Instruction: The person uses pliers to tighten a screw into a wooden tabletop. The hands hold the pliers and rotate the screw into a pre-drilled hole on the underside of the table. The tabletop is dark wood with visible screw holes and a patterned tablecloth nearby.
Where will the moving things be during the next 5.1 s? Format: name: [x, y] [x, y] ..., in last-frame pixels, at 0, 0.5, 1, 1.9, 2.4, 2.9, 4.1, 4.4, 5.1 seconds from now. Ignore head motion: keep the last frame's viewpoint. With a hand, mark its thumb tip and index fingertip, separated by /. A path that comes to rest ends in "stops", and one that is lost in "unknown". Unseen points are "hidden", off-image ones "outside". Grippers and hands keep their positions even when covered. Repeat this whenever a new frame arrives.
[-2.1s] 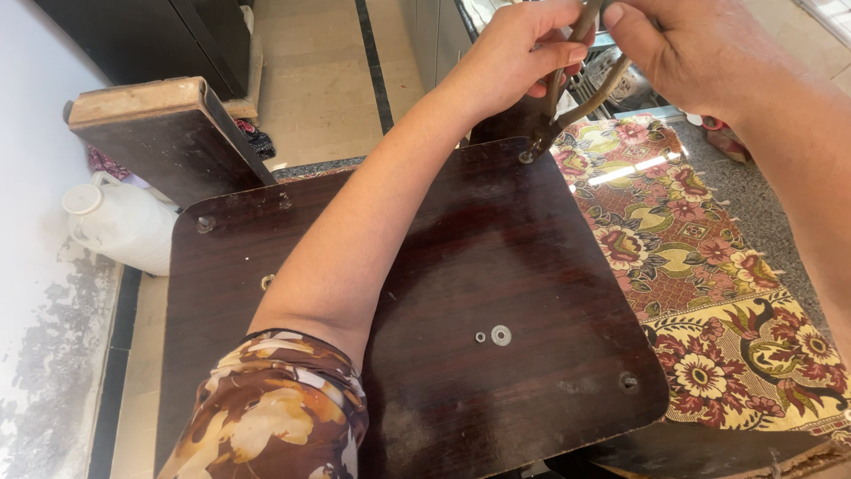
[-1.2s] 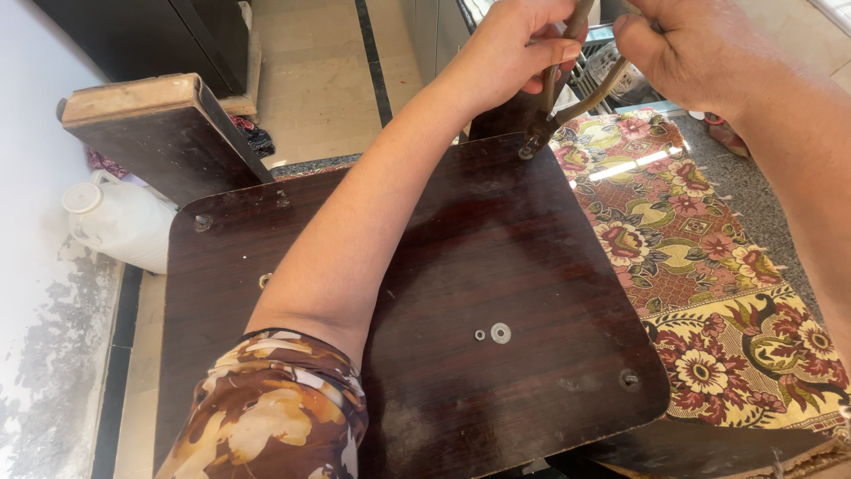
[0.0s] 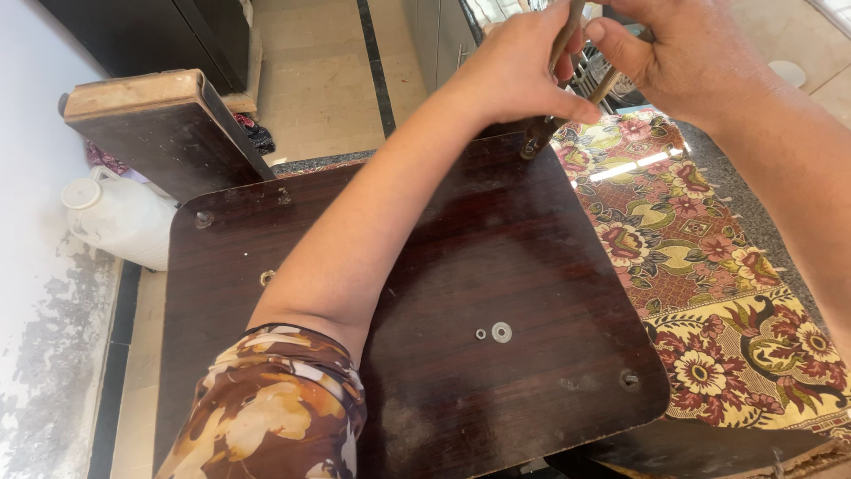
left hand: [595, 113]/[572, 43] [610, 97]/[567, 64] [582, 88]/[574, 73] [602, 105]/[612, 40] [595, 128]/[585, 61] [609, 124]/[583, 55] [596, 65]/[604, 76] [578, 98]/[594, 75] [604, 116]/[566, 59]
right hand: [600, 38]/[601, 20] [571, 21]/outside unknown

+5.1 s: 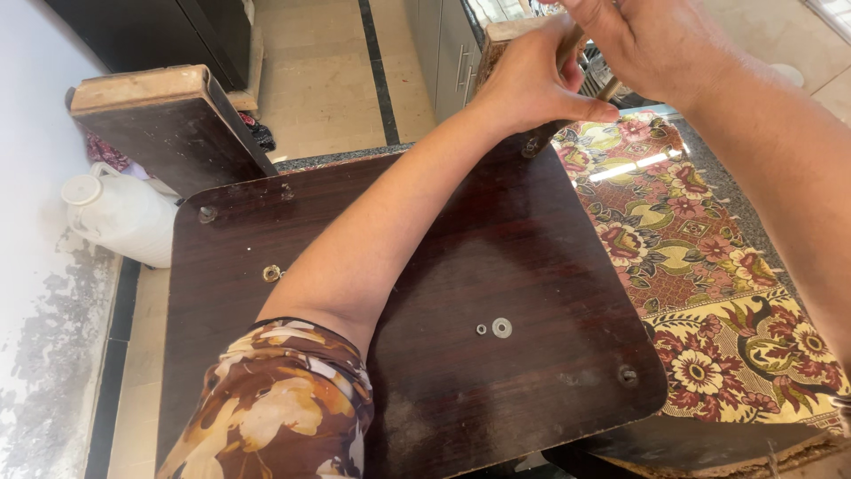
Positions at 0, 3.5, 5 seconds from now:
left hand: [606, 117]/[568, 60] [582, 125]/[607, 57] [564, 125]/[569, 102]
right hand: [577, 1]/outside [595, 45]/outside [568, 53]/outside

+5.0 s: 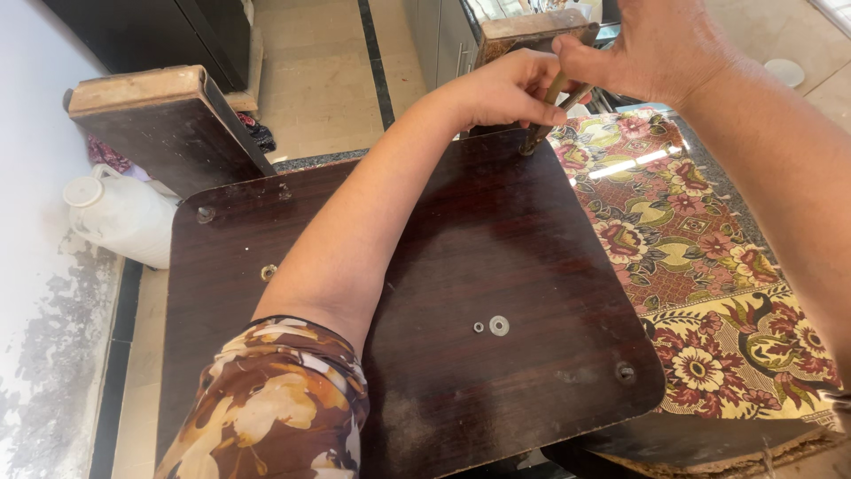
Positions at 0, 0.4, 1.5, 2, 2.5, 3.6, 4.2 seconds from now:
left hand: [562, 123]/[567, 101] [570, 124]/[588, 63] [602, 109]/[559, 79] [576, 108]/[583, 83] [589, 99]/[574, 56] [588, 86]/[594, 72] [604, 103]/[595, 42]
right hand: [564, 51]/outside [596, 21]/[595, 18] [559, 25]/[568, 12] unknown

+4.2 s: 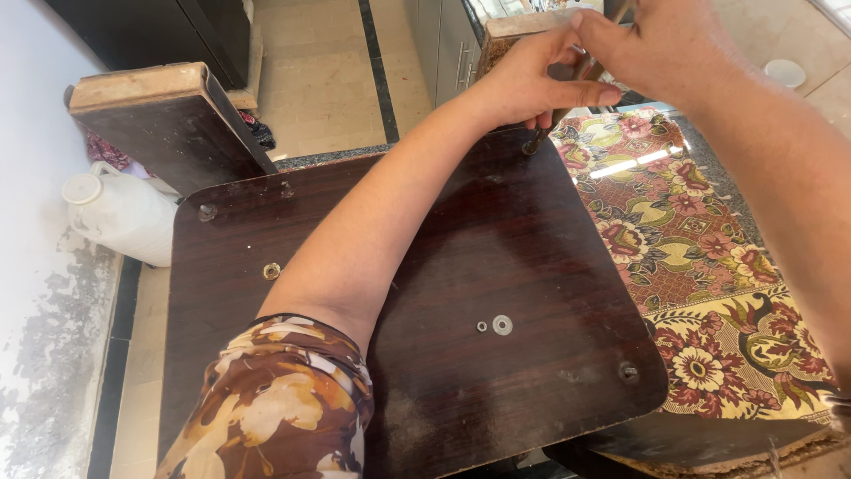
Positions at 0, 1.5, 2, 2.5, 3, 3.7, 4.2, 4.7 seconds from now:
rusty metal pliers: [572, 88] [576, 76] [584, 71] [569, 85] [573, 88] [578, 82] [572, 99] [580, 91]
small metal nut: [529, 148] [542, 149] [550, 146] [541, 146] [540, 149] stops
left hand: [609, 103]/[600, 42] [613, 100]/[572, 56] [613, 89]/[565, 60] [573, 77]/[586, 48] [583, 113]/[602, 64] [620, 111]/[565, 63] [607, 97]/[595, 72] [588, 120]/[609, 21]
right hand: [587, 30]/[598, 4] [584, 20]/outside [588, 21]/[581, 10] [579, 27]/outside [580, 54]/outside [580, 37]/[576, 12] [573, 51]/[580, 25] [593, 60]/outside

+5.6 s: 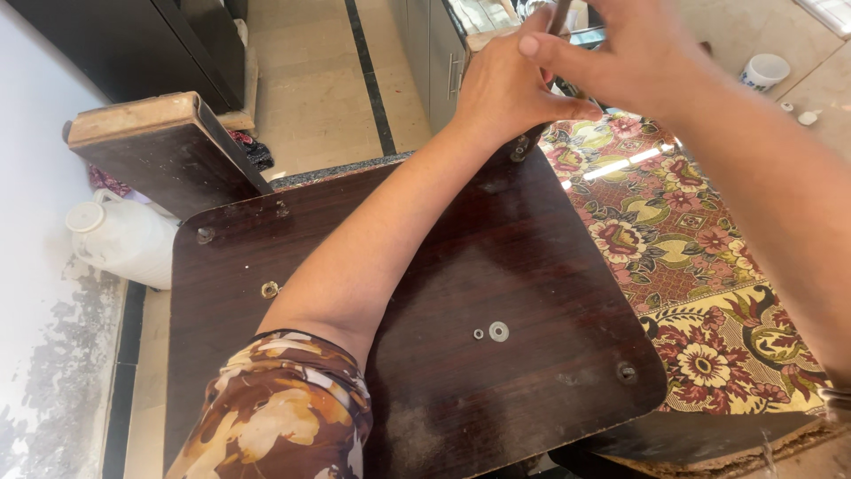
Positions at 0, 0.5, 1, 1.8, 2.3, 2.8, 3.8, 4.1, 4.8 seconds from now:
rusty metal pliers: [548, 88] [540, 84] [549, 94] [556, 92] [559, 91] [545, 92] [525, 79] stops
left hand: [590, 116]/[556, 37] [580, 102]/[563, 12] [566, 127]/[580, 24] [598, 125]/[554, 53] [599, 115]/[545, 78] [584, 70]/[564, 66] outside/[528, 26] outside/[528, 20] outside/[537, 23]
right hand: [538, 52]/outside [543, 33]/outside [555, 55]/outside [550, 36]/outside [556, 34]/[547, 6] outside [519, 156]/[523, 125] [532, 154]/[521, 108] [522, 155]/[534, 73]

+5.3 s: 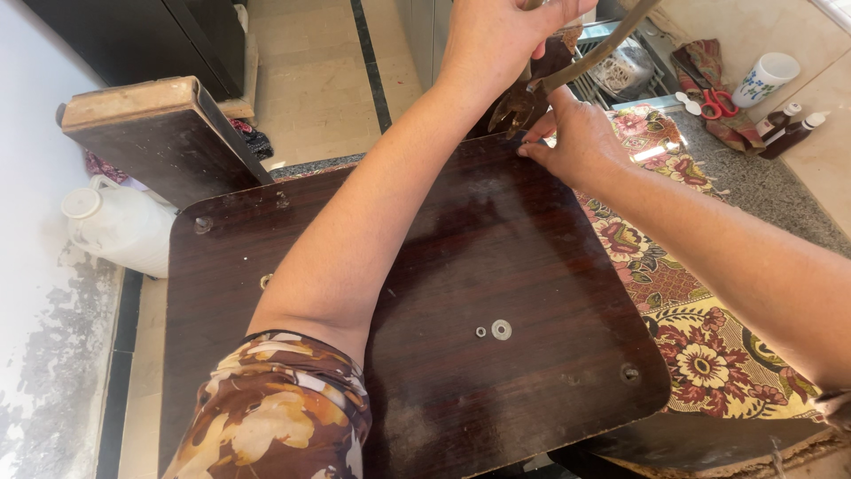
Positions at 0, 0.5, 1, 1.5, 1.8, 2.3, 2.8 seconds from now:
left hand: outside/[553, 27] [591, 0]/[561, 24] outside/[564, 22] outside/[559, 15] outside/[556, 17] outside/[544, 28] outside/[538, 37]
right hand: [525, 153]/[543, 86] [531, 149]/[524, 92] [532, 156]/[538, 139] [529, 157]/[530, 141] [529, 156]/[514, 128] [528, 157]/[518, 132] [533, 151]/[528, 141]

